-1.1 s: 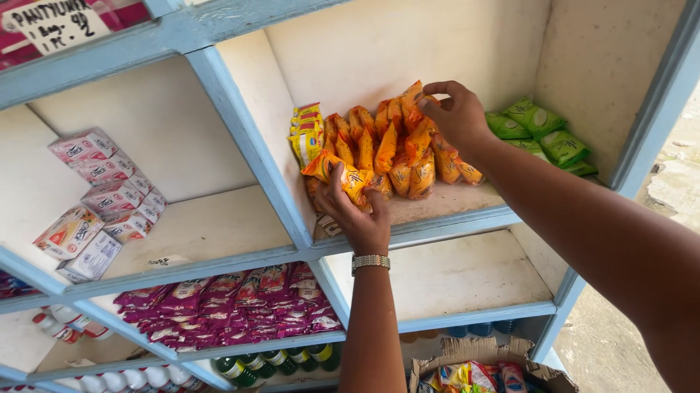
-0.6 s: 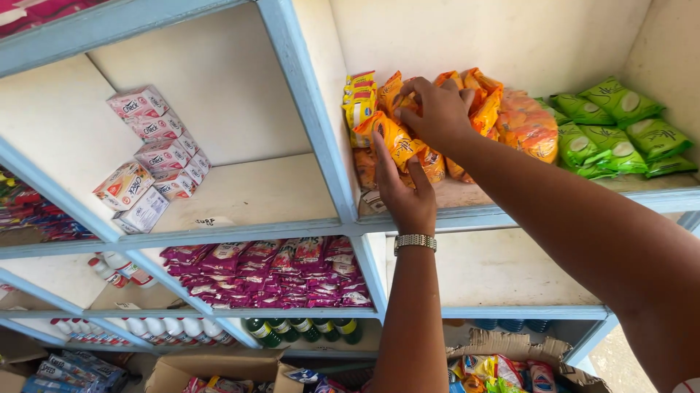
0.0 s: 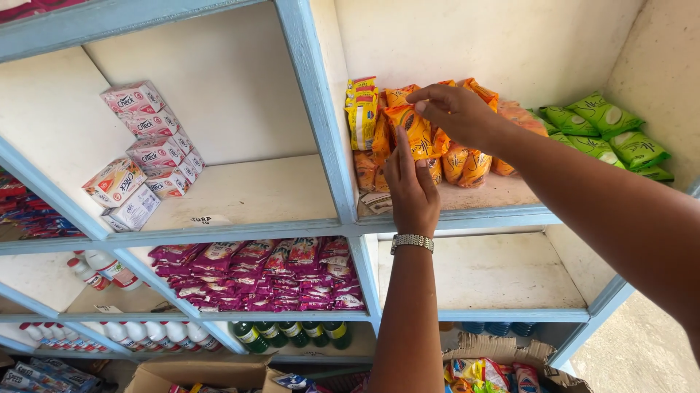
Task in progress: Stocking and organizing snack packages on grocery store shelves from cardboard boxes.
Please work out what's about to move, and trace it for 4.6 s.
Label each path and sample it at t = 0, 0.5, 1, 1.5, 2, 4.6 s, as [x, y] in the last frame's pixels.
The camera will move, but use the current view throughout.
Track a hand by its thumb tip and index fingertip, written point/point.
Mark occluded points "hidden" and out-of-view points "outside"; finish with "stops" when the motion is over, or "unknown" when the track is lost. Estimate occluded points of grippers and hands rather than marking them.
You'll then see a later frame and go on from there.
orange snack packet: [410, 129] [436, 126] [436, 110] [419, 100] [422, 103] hidden
left hand: [421, 159]/[401, 131] [432, 159]/[425, 149] [448, 160]/[431, 130] [449, 160]/[428, 124] [435, 158]/[418, 126] unknown
right hand: [421, 106]/[413, 100] [439, 149]/[448, 97] [446, 110]/[445, 95] [424, 101]/[419, 84] [408, 126]/[397, 87] [505, 364]/[500, 349]

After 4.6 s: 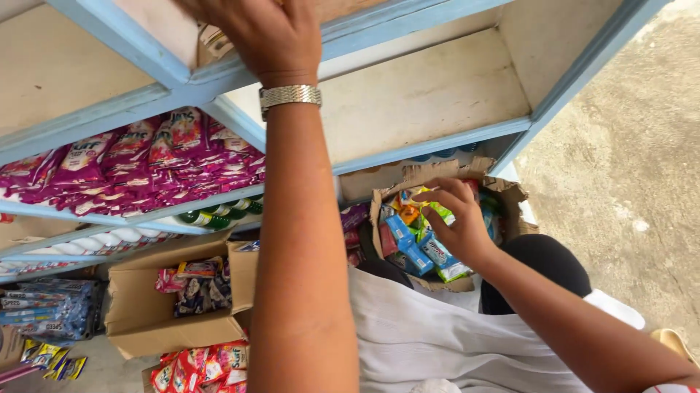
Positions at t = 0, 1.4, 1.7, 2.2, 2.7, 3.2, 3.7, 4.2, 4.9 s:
strip of orange snack packets: [407, 205] hidden [418, 201] [420, 199] [419, 206] [432, 212] [427, 219] [442, 204] [499, 166]
right hand: [423, 210]/[416, 198] [439, 213]/[434, 198] [435, 209]/[442, 177] [432, 204]/[429, 201] [435, 219]/[434, 209] [435, 217]/[431, 201] [427, 224]/[422, 210] [447, 210]/[440, 189] [503, 176]/[501, 131]

